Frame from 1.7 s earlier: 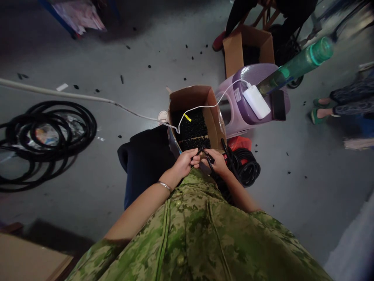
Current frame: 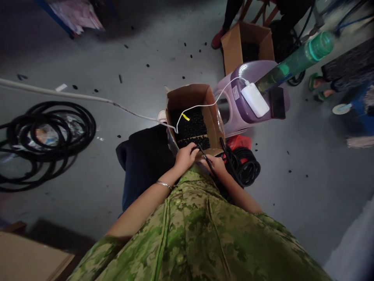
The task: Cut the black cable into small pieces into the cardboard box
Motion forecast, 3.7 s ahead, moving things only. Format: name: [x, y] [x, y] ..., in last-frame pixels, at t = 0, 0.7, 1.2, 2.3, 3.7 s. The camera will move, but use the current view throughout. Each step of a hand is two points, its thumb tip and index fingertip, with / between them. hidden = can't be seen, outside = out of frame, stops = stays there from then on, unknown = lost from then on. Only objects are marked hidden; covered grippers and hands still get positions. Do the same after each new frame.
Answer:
black scissors: [207, 160] [208, 160] [208, 159] [207, 161] [207, 174]
black cable: [196, 148] [195, 150] [196, 150] [194, 151] [168, 168]
left hand: [197, 150]/[197, 149] [198, 149]/[200, 153] [199, 150]/[199, 156] [197, 150]/[197, 156] [171, 165]/[167, 162]
right hand: [201, 161]/[202, 159] [201, 159]/[202, 156] [202, 159]/[203, 157] [201, 161]/[202, 160] [204, 178]/[203, 177]

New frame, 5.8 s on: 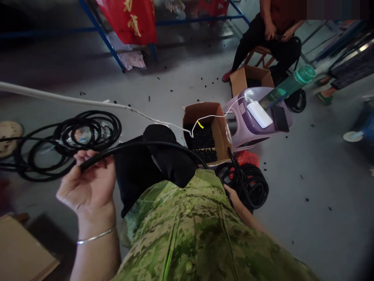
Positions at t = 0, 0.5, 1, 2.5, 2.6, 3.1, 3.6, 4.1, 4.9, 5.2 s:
black scissors: [226, 190] hidden hidden [216, 157] [214, 154] [219, 152] [215, 155] stops
black cable: [143, 144] [130, 166] [113, 197] hidden [205, 137] [211, 139] [209, 141] [207, 140] stops

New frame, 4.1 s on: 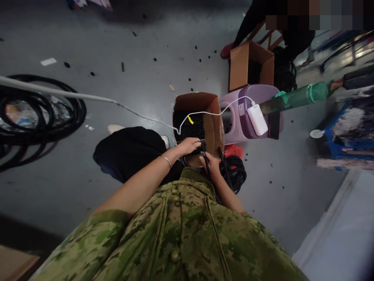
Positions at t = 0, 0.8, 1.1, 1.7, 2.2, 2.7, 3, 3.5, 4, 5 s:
black scissors: [205, 158] [205, 158] [205, 158] [203, 158] [206, 156] [202, 159] [201, 161] [199, 156] [197, 154] [208, 156]
black cable: [200, 143] [199, 144] [198, 144] [196, 143] [198, 144] [195, 144] [193, 145] [193, 141] [193, 142] [202, 143]
left hand: [202, 144]/[198, 148] [200, 145]/[199, 149] [199, 146]/[198, 151] [197, 143]/[197, 145] [200, 146]/[200, 148] [196, 144]/[196, 147] [194, 141]/[194, 145] [201, 142]/[196, 144] [197, 142]/[196, 143] [200, 140]/[201, 146]
right hand: [200, 157]/[200, 153] [199, 157]/[199, 152] [199, 156]/[197, 153] [198, 156]/[198, 154] [201, 155]/[199, 154] [198, 157]/[196, 158] [196, 160]/[196, 162] [193, 156]/[195, 152] [196, 160]/[196, 147] [204, 157]/[203, 149]

